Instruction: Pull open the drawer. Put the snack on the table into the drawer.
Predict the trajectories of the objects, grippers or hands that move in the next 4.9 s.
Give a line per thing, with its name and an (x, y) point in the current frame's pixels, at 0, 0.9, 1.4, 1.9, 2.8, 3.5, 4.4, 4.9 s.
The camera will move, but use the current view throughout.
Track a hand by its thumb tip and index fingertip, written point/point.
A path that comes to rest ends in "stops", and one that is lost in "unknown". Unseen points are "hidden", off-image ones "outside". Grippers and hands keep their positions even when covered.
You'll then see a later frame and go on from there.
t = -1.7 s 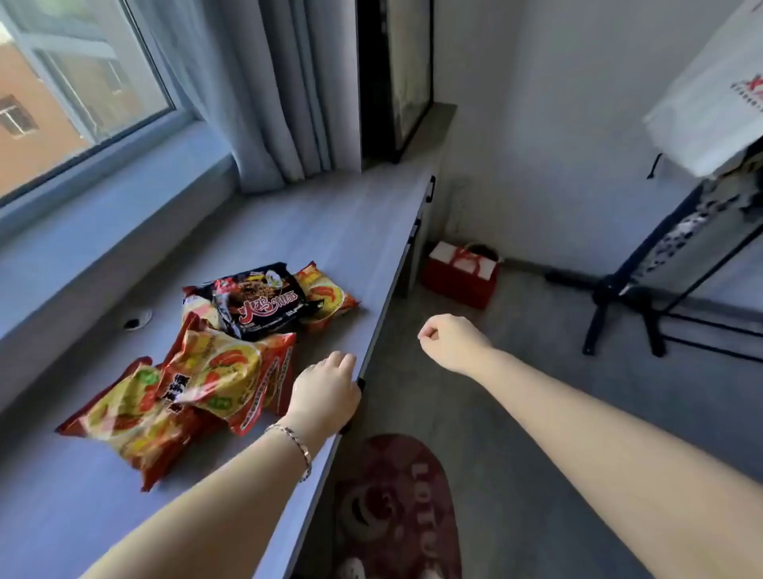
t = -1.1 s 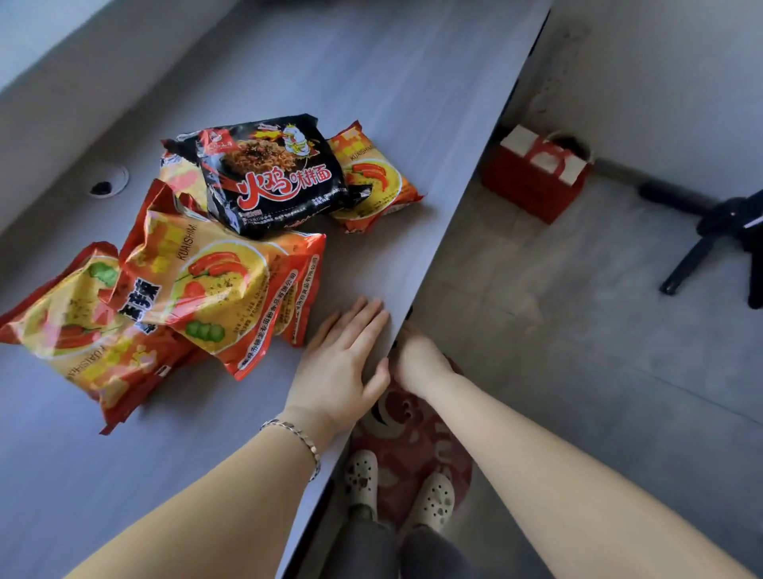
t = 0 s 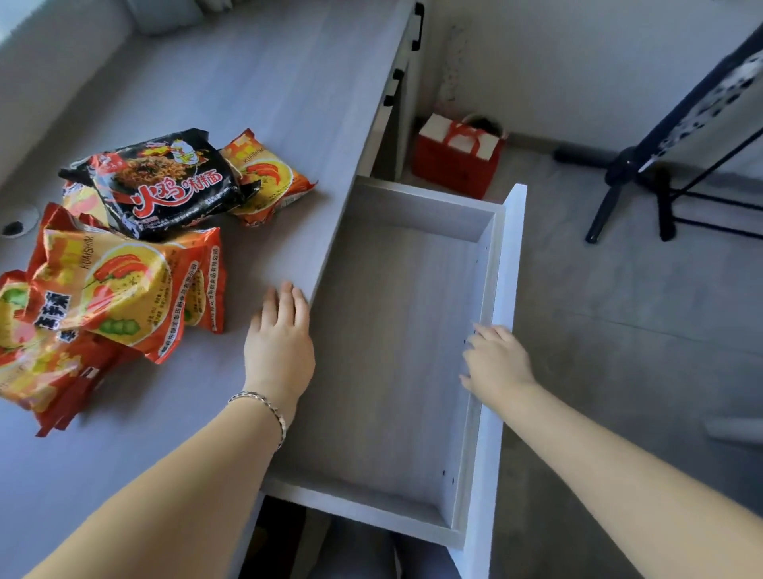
gray wooden drawer: (399, 358) (444, 342) stops
black noodle packet: (165, 183) (165, 183) (165, 183) (165, 183) (165, 183) (167, 183) (464, 283) (444, 276)
orange noodle packet: (113, 290) (113, 290) (117, 284) (362, 299) (437, 358) hidden (445, 372) (445, 372)
orange noodle packet: (42, 358) (42, 358) (45, 346) (62, 262) (366, 379) (377, 388) stops
orange noodle packet: (205, 290) (205, 290) (205, 290) (205, 290) (205, 290) (153, 274) (356, 271) (383, 323)
left hand: (300, 332)/(293, 291) (172, 266)/(159, 225) (102, 359)/(37, 279) (135, 316)/(19, 200) (394, 369)/(387, 337) (203, 272)/(83, 226) (389, 301)/(347, 209) (411, 336)/(385, 283)
right hand: (458, 367)/(464, 350) (302, 277)/(316, 255) (129, 334)/(151, 225) (348, 338)/(404, 287) (442, 362)/(435, 358) (165, 200)/(229, 230) (476, 294)/(472, 297) (449, 314)/(443, 328)

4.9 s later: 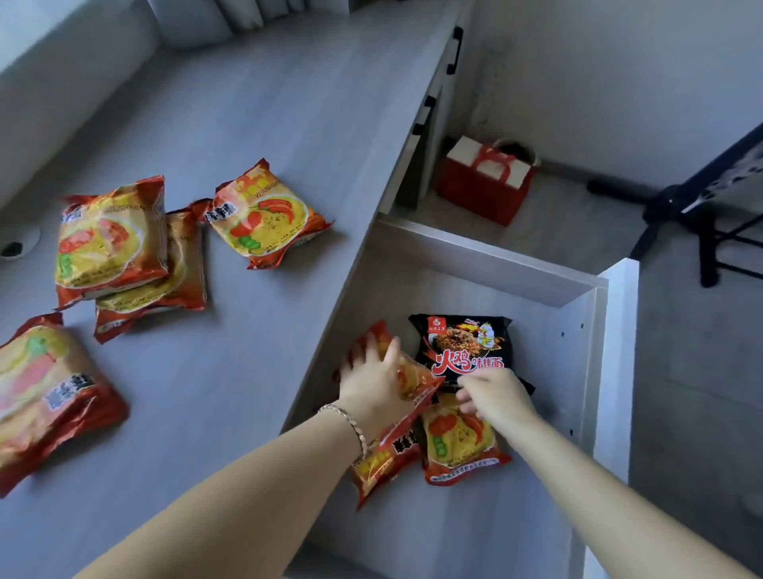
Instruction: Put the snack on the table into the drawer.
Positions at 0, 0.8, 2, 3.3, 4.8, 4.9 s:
orange noodle packet: (384, 460) (384, 460) (384, 460) (384, 460) (369, 435) (374, 441)
orange noodle packet: (391, 382) (343, 378) hidden hidden hidden hidden
orange noodle packet: (111, 241) (113, 229) (374, 377) (338, 424) stops
orange noodle packet: (265, 215) (248, 224) (454, 414) stops
orange noodle packet: (161, 284) (161, 284) (161, 284) (461, 342) (456, 348) (456, 348)
orange noodle packet: (42, 396) (42, 396) (42, 396) (286, 397) (302, 521) (303, 516)
left hand: (421, 401)/(397, 335) (169, 247)/(98, 232) (348, 356)/(346, 364) (349, 452)/(345, 336) (345, 509)/(343, 461) (340, 505)/(343, 458)
right hand: (467, 383)/(458, 395) (246, 270)/(269, 228) (396, 367)/(386, 363) (503, 371)/(496, 376) (397, 436)/(397, 454) (407, 430)/(409, 444)

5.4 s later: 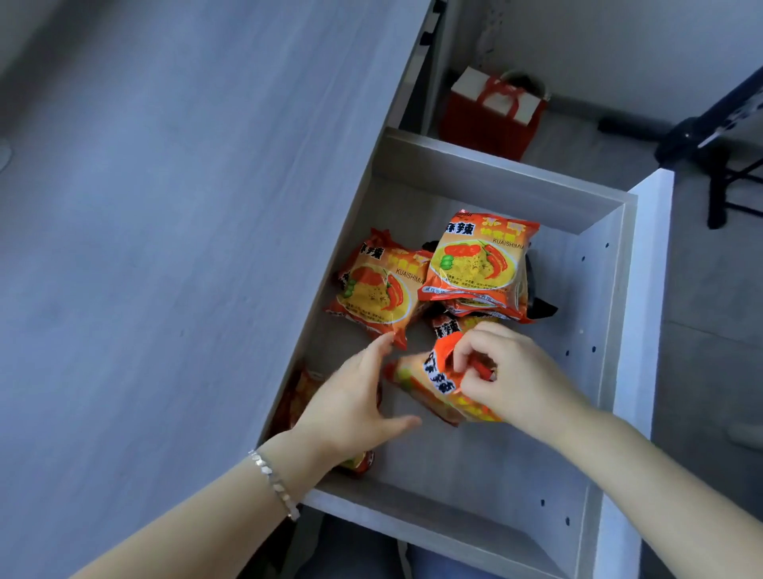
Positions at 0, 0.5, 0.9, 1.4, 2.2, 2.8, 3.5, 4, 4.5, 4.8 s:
orange noodle packet: (463, 325) (463, 325) (463, 325) (463, 325) (467, 372) (424, 460) (442, 462) (442, 462) hidden hidden
orange noodle packet: (447, 382) (381, 390) (344, 417) (347, 429) (329, 427) (345, 440) stops
orange noodle packet: (381, 290) (381, 290) (381, 290) (381, 290) (381, 290) (381, 290) (421, 286) (479, 434) (428, 462) (436, 466)
left hand: (424, 417)/(396, 323) (351, 321)/(360, 334) (344, 395)/(304, 344) (361, 437)/(361, 367) (377, 407)/(354, 388) (382, 383)/(347, 351) (409, 289)/(410, 301) (388, 418)/(376, 368) (384, 464)/(394, 368) (426, 431)/(407, 395)
right hand: (465, 371)/(460, 377) (407, 363)/(413, 339) (348, 382)/(341, 375) (393, 406)/(378, 389) (441, 399)/(479, 329) (387, 457)/(404, 404) (444, 288)/(446, 287) (460, 423)/(462, 402) (409, 451)/(414, 407) (438, 413)/(436, 425)

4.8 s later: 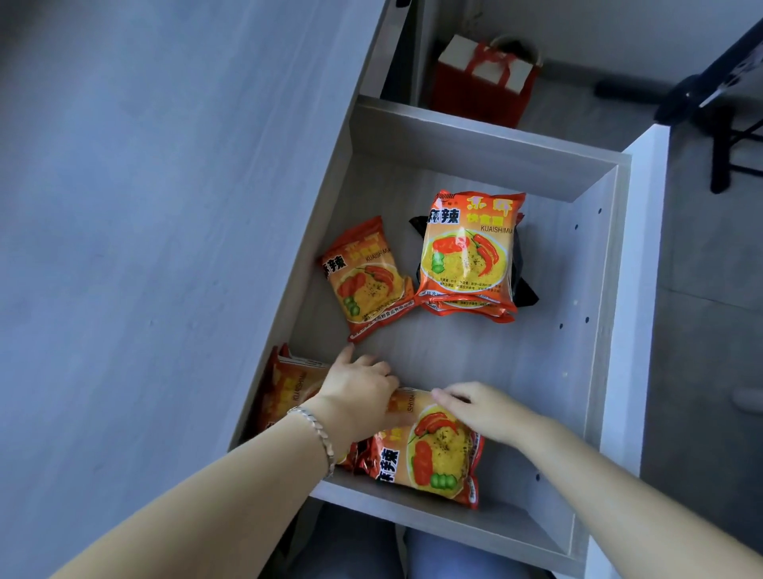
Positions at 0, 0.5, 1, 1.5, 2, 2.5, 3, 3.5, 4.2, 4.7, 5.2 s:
orange noodle packet: (366, 281) (369, 278) (357, 302) (344, 323) (347, 325) (341, 340) hidden hidden hidden hidden hidden
orange noodle packet: (426, 445) (410, 432) stops
orange noodle packet: (472, 308) (472, 308) (472, 308) (472, 308) (472, 308) (472, 308) (472, 308) (472, 308) (437, 295) (413, 340) (420, 343)
orange noodle packet: (470, 248) (470, 248) (470, 248) (470, 248) (458, 236) (352, 287) (345, 326) (352, 336) (342, 331) (336, 332) (323, 325)
left hand: (415, 411)/(397, 376) (365, 303)/(335, 293) (359, 310)/(364, 319) (332, 344)/(323, 297) (328, 341)/(343, 299) (326, 339)/(285, 309) (356, 340)/(328, 272) (355, 329)/(362, 288) (379, 322)/(361, 293) (376, 323)/(358, 297) (406, 363)/(399, 282)
right hand: (427, 392)/(428, 404) (428, 360)/(427, 360) (375, 278)/(383, 308) (355, 319)/(375, 299) (405, 230)/(484, 188) (357, 334)/(350, 232) (375, 293)/(386, 274) (382, 313)/(389, 289) (428, 323)/(431, 254) (398, 375)/(386, 310) (432, 319)/(430, 305)

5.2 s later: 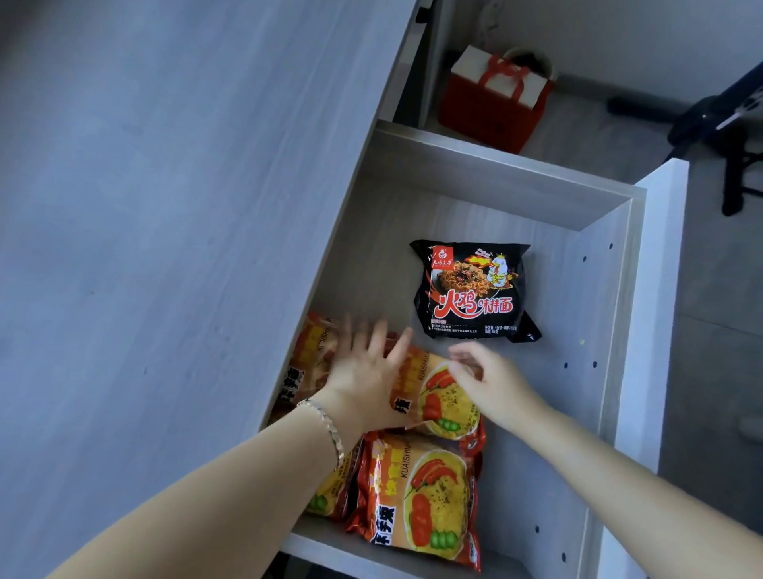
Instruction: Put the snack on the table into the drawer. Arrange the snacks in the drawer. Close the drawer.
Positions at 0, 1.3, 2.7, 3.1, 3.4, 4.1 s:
gray wooden drawer: (471, 364) (471, 364) (471, 364) (471, 364) (467, 402) (328, 300)
black noodle packet: (473, 290) (460, 283) (364, 276) (364, 276) (364, 276) hidden
left hand: (418, 410)/(412, 320) (319, 265)/(331, 214) (323, 266)/(331, 225) (320, 266)/(331, 205) (315, 275)/(326, 226) (282, 281)/(302, 248)
right hand: (447, 363)/(444, 344) (444, 292)/(492, 300) (427, 294)/(420, 282) (632, 363)/(680, 344) (632, 410)/(620, 401) (351, 328)/(319, 286)

